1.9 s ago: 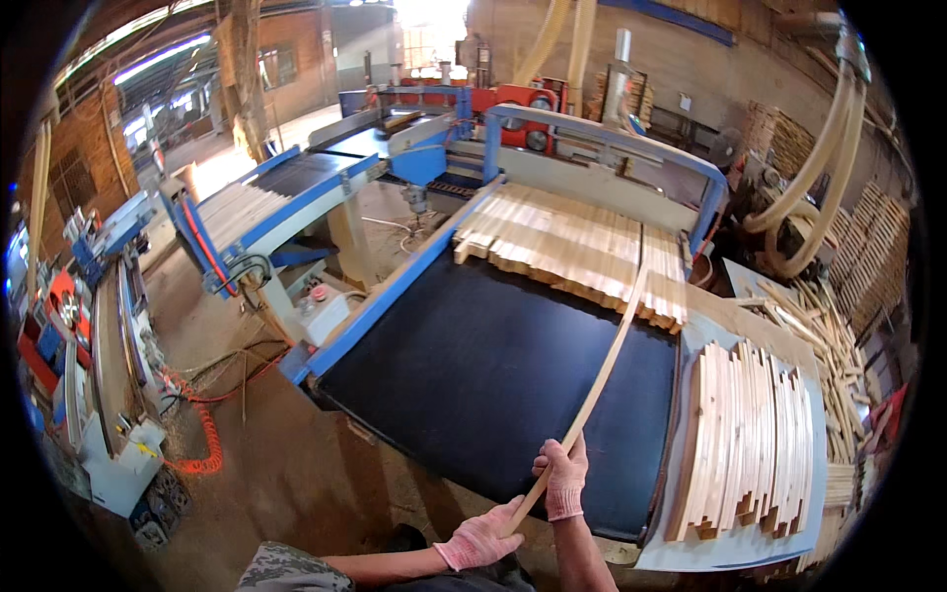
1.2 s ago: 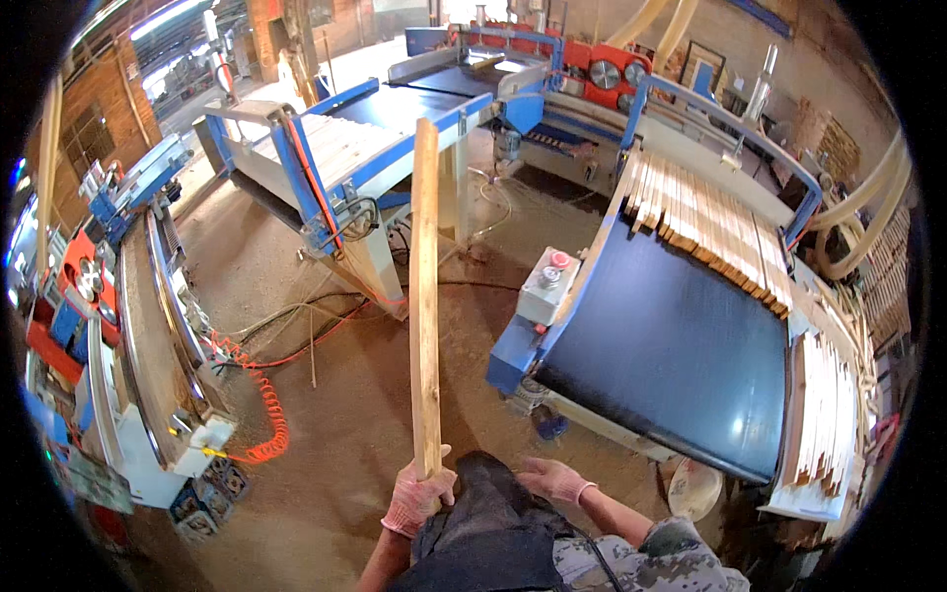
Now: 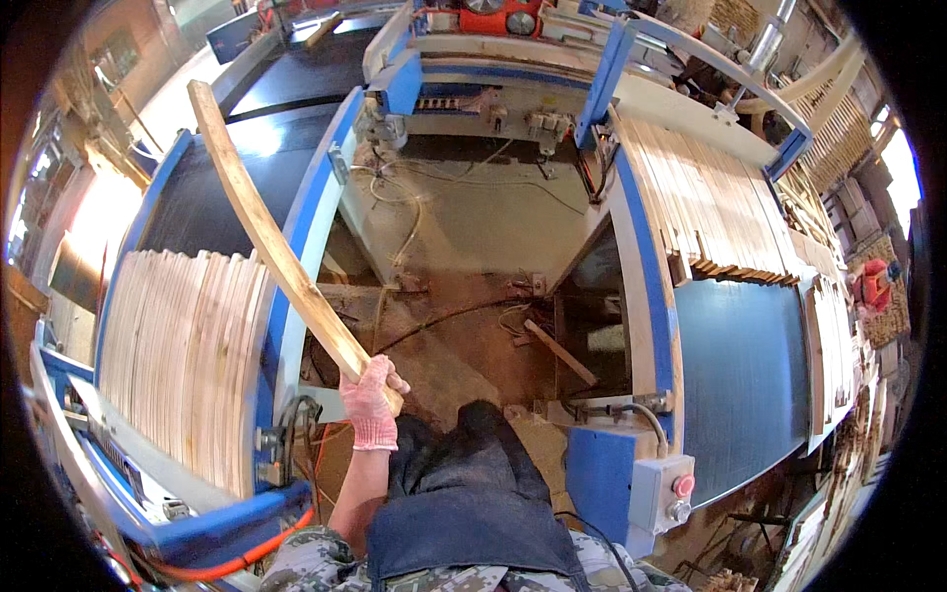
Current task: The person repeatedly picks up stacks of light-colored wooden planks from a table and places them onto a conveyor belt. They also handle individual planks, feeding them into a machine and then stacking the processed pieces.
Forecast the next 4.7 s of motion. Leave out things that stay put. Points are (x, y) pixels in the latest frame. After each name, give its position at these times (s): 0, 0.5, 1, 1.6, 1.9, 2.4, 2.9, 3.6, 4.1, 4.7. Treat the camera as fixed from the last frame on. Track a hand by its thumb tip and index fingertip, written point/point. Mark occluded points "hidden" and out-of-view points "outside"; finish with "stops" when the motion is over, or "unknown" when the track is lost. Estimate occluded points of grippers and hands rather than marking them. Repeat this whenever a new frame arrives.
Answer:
long pale wooden plank: (272, 252) (317, 138) (304, 69) (301, 42) (300, 34) (300, 36) (298, 37) (311, 32) (324, 30) (406, 20)
short reddish wooden plank: (323, 30) (323, 30) (323, 30) (323, 30) (323, 30) (323, 30) (323, 30) (323, 30) (323, 30) (435, 9)
left hand: (383, 365)/(377, 358) (371, 206)/(372, 213) (307, 109)/(305, 119) (301, 66)/(296, 73) (298, 53)/(293, 59) (295, 48)/(292, 55) (286, 54)/(285, 62) (309, 48)/(304, 50) (319, 47)/(314, 49) (376, 42)/(377, 37)
right hand: (559, 493)/(562, 485) (554, 407)/(558, 406) (453, 246)/(435, 254) (438, 166)/(429, 177) (448, 141)/(440, 159) (530, 163)/(528, 170) (482, 86)/(477, 98) (416, 120)/(415, 145) (411, 123)/(409, 150) (414, 152)/(408, 163)

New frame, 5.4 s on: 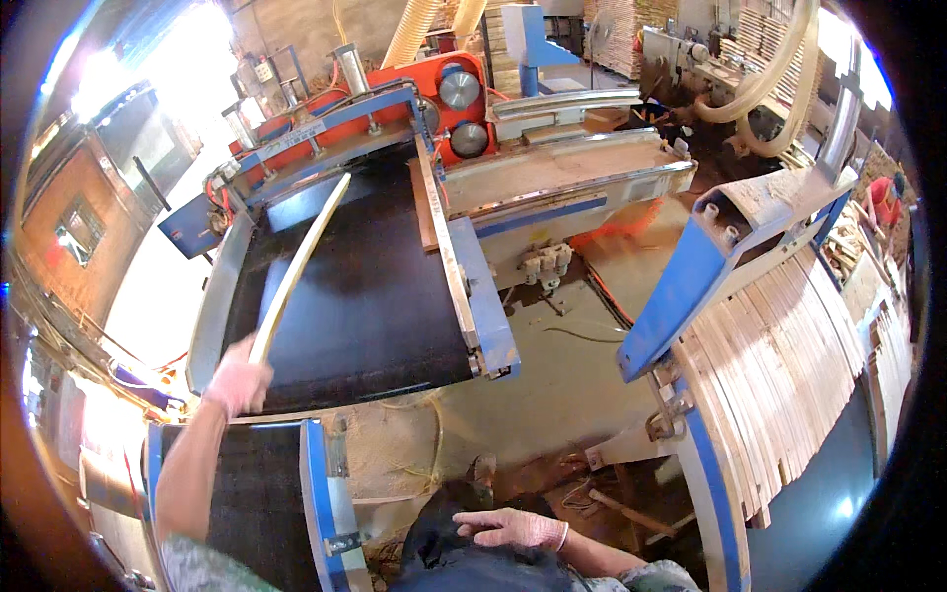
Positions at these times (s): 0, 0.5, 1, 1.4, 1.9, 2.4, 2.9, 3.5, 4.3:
long pale wooden plank: (296, 266) (376, 184) (355, 303) (351, 412) (334, 384) hidden hidden hidden hidden
short reddish wooden plank: (423, 207) (419, 200) (467, 346) (506, 479) (692, 563) hidden hidden hidden hidden
left hand: (265, 375)/(269, 352) (357, 219)/(353, 224) (284, 382)/(292, 349) (254, 554)/(255, 506) (431, 582)/(439, 525) unknown
right hand: (475, 540)/(457, 519) (497, 510)/(493, 494) (500, 432)/(476, 429) (514, 553)/(508, 541) outside unknown

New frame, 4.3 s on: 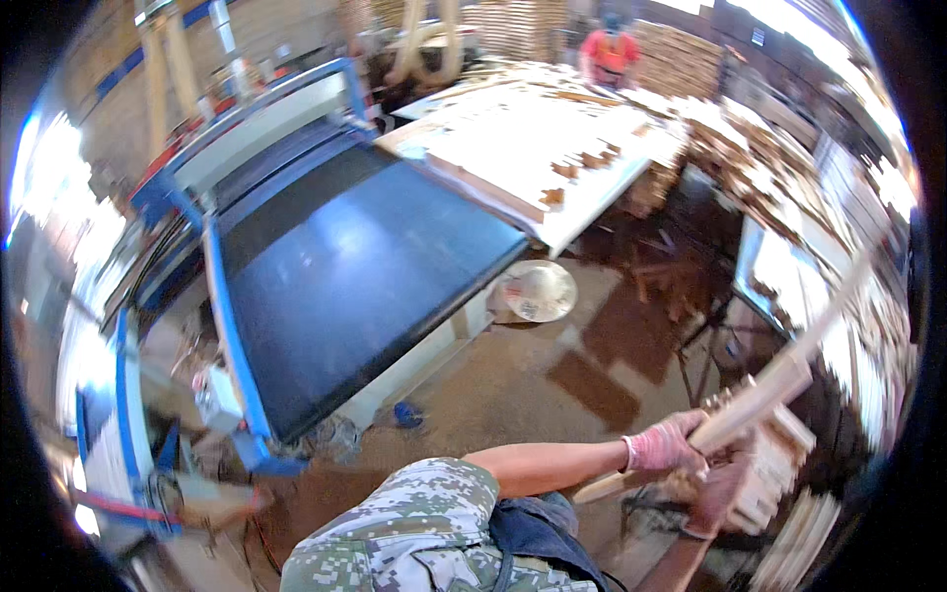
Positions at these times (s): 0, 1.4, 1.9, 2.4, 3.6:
long pale wooden plank: (762, 392) (697, 185) (643, 137) (600, 127) (419, 172)
short reddish wooden plank: (732, 422) (700, 171) (650, 166) (629, 154) (552, 111)
left hand: (701, 469)/(711, 436) (679, 235)/(663, 223) (666, 181)/(654, 175) (621, 142)/(598, 147) (438, 179)/(415, 186)
right hand: (730, 457)/(747, 430) (717, 162)/(714, 152) (688, 140)/(684, 131) (648, 180)/(637, 165) (562, 115)/(554, 115)

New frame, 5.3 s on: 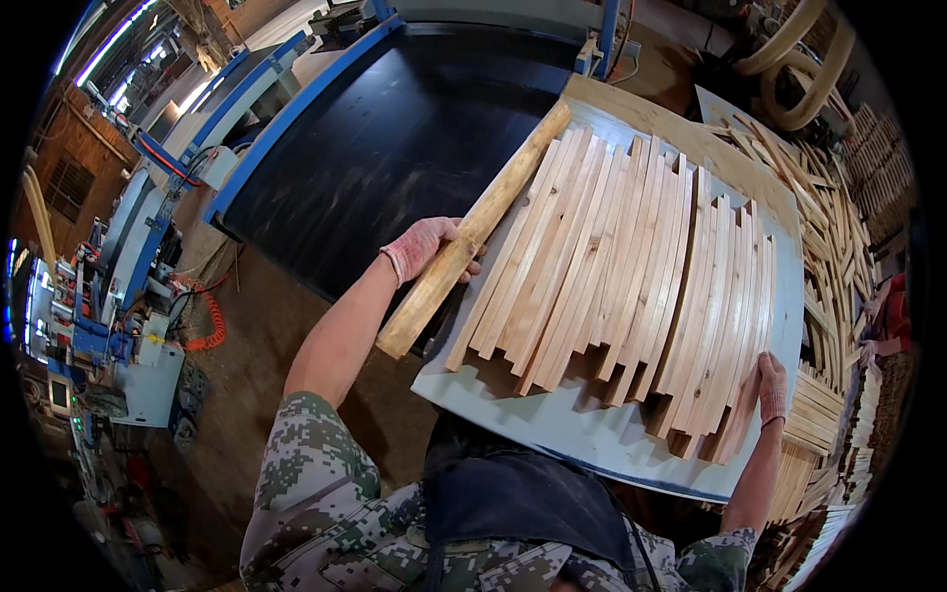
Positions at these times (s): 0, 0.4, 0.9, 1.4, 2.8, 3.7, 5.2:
long pale wooden plank: (476, 225) (505, 220) (561, 200) (613, 271) hidden hidden hidden
short reddish wooden plank: (752, 363) (749, 348) (744, 347) (701, 326) hidden hidden hidden
left hand: (459, 239)/(483, 229) (508, 251)/(497, 236) (518, 246)/(487, 218) (507, 251)/(468, 225) (683, 479)/(674, 473) (719, 513)/(717, 509) (691, 543)/(686, 542)
right hand: (766, 352)/(756, 359) (763, 329)/(757, 345) (745, 332)/(746, 351) (707, 318)/(710, 328) (613, 558)/(600, 557) outside outside

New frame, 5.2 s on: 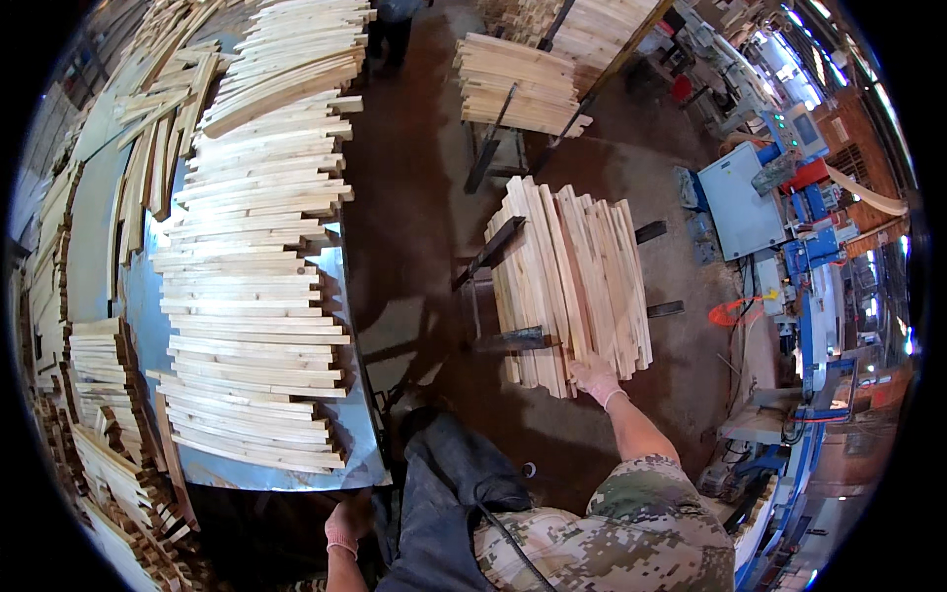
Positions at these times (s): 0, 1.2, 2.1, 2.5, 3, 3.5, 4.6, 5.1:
wide batch of pale wooden planks: (252, 370) (265, 392) (354, 408) (333, 430) outside outside outside outside
left hand: (352, 503)/(354, 496) (257, 487)/(267, 476) (347, 492)/(348, 481) (347, 525)/(342, 511) outside outside outside outside
right hand: (574, 362)/(579, 360) (334, 318)/(328, 297) (400, 339)/(396, 325) (363, 341)/(357, 330) (265, 537)/(255, 518) outside outside outside

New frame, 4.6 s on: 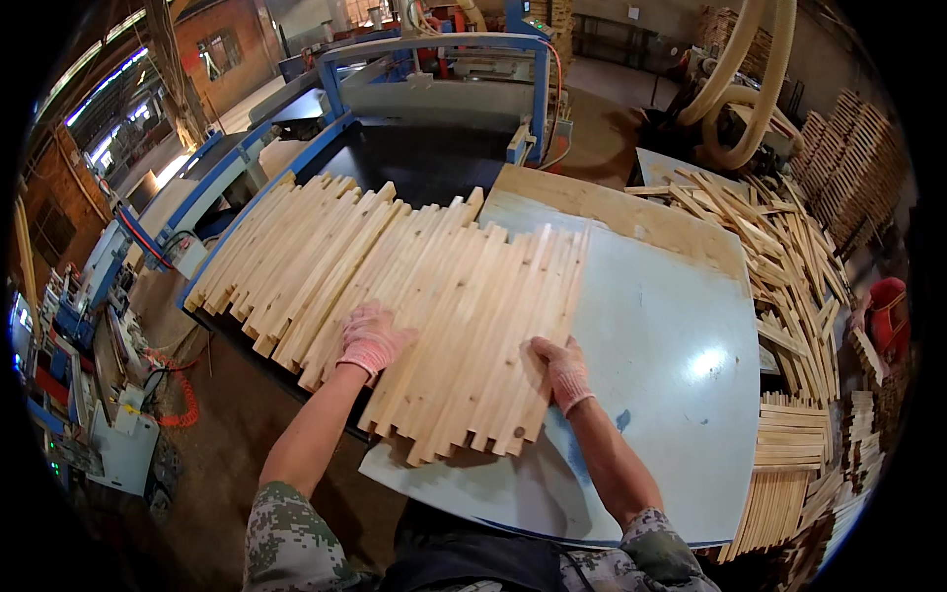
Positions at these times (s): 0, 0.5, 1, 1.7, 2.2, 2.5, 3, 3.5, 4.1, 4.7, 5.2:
wide batch of pale wooden planks: (451, 326) (456, 325) (402, 301) (402, 301) (402, 301) (402, 301) (402, 301) (402, 301) (402, 301) (402, 301) hidden
brownish wooden plank: hidden hidden (438, 331) (414, 330) (408, 299) (406, 298) (401, 168) (401, 168) (401, 168) hidden hidden
small bunch of pale wooden planks: hidden (503, 333) (533, 375) stops
left hand: (413, 335)/(387, 309) (450, 339)/(427, 311) (493, 380)/(481, 352) (254, 283)/(262, 273) (194, 261)/(177, 246) (194, 265)/(181, 252) (185, 279)/(198, 275) (284, 434)/(288, 435) (298, 435)/(302, 440) (377, 460)/(374, 457) (473, 511)/(463, 498)
right hand: (537, 339)/(546, 336) (541, 343)/(565, 342) (589, 394)/(629, 394) (416, 358)/(447, 328) (445, 308)/(471, 291) (444, 314)/(473, 303) (435, 313)/(464, 305) (434, 331)/(461, 314) (375, 351)/(401, 335) (429, 580)/(439, 580) outside

